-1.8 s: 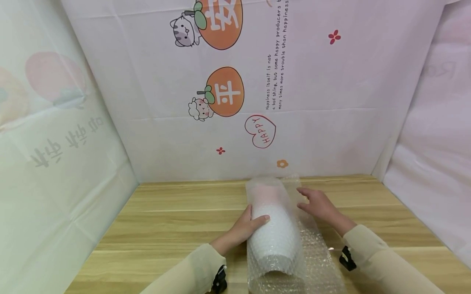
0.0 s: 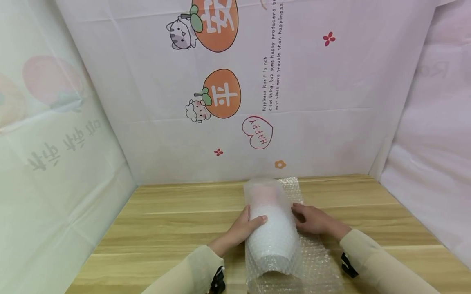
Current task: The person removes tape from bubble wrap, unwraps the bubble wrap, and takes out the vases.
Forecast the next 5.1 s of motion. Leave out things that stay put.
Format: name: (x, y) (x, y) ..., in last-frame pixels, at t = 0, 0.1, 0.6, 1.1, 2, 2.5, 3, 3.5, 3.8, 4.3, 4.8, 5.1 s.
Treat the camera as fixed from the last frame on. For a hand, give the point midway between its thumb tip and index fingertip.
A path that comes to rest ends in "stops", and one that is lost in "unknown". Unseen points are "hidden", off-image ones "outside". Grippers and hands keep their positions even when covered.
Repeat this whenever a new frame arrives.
clear bubble wrap sheet: (283, 238) (284, 238) (284, 239) (283, 239) (283, 239) (283, 239) (282, 238) (279, 239) (277, 239) (274, 239) (271, 239) (269, 238)
left hand: (262, 209) (262, 208) (260, 209) (268, 202) (299, 226) (295, 228) (290, 220) (281, 215) (274, 213) (264, 212) (255, 217) (255, 219)

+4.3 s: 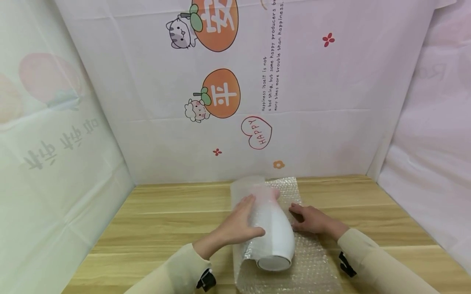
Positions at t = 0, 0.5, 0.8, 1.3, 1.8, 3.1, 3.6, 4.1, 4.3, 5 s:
clear bubble wrap sheet: (273, 238) (270, 239) (268, 238) (266, 239) (263, 239) (256, 239) (252, 239) (247, 239) stops
left hand: (263, 212) (255, 217) (254, 219) (247, 220) (238, 221) (216, 214) (205, 213) (197, 219) (196, 221) (194, 226)

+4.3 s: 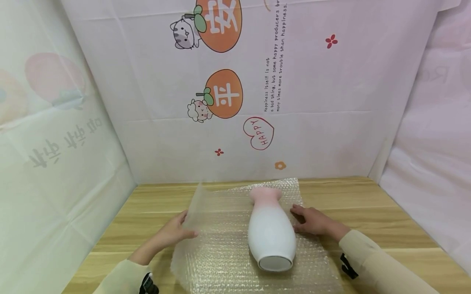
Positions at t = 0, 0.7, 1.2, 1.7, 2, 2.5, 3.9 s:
left hand: (198, 220) (195, 225) (196, 231) (192, 234) unknown

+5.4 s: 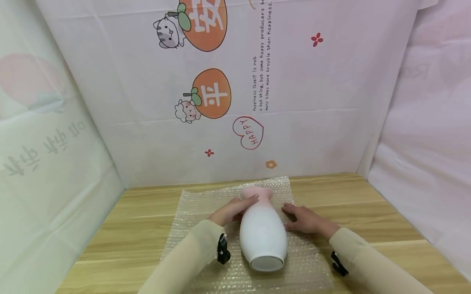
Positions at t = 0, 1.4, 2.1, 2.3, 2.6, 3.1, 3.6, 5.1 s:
pink and white vase: (263, 229) (264, 229) (264, 230) (264, 230) (264, 230) (265, 231) (265, 231) (228, 205)
left hand: (262, 204) (267, 198) (267, 198) (267, 198) (268, 198) (268, 198) (268, 196) (224, 171)

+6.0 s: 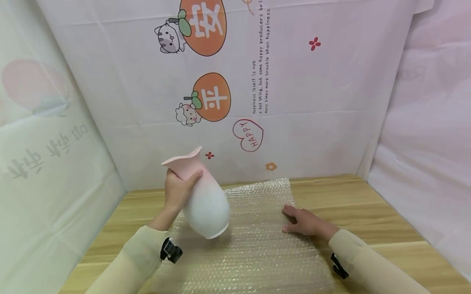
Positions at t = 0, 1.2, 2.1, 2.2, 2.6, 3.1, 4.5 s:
pink and white vase: (202, 198) (158, 191) (131, 196) (130, 197) (124, 199) (118, 203) (115, 205)
left hand: (196, 169) (152, 168) (127, 175) (126, 176) (119, 178) (113, 181) (109, 184)

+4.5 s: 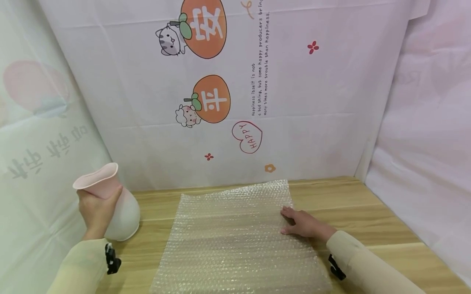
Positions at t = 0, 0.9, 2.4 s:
left hand: (109, 185) (110, 184) (103, 193)

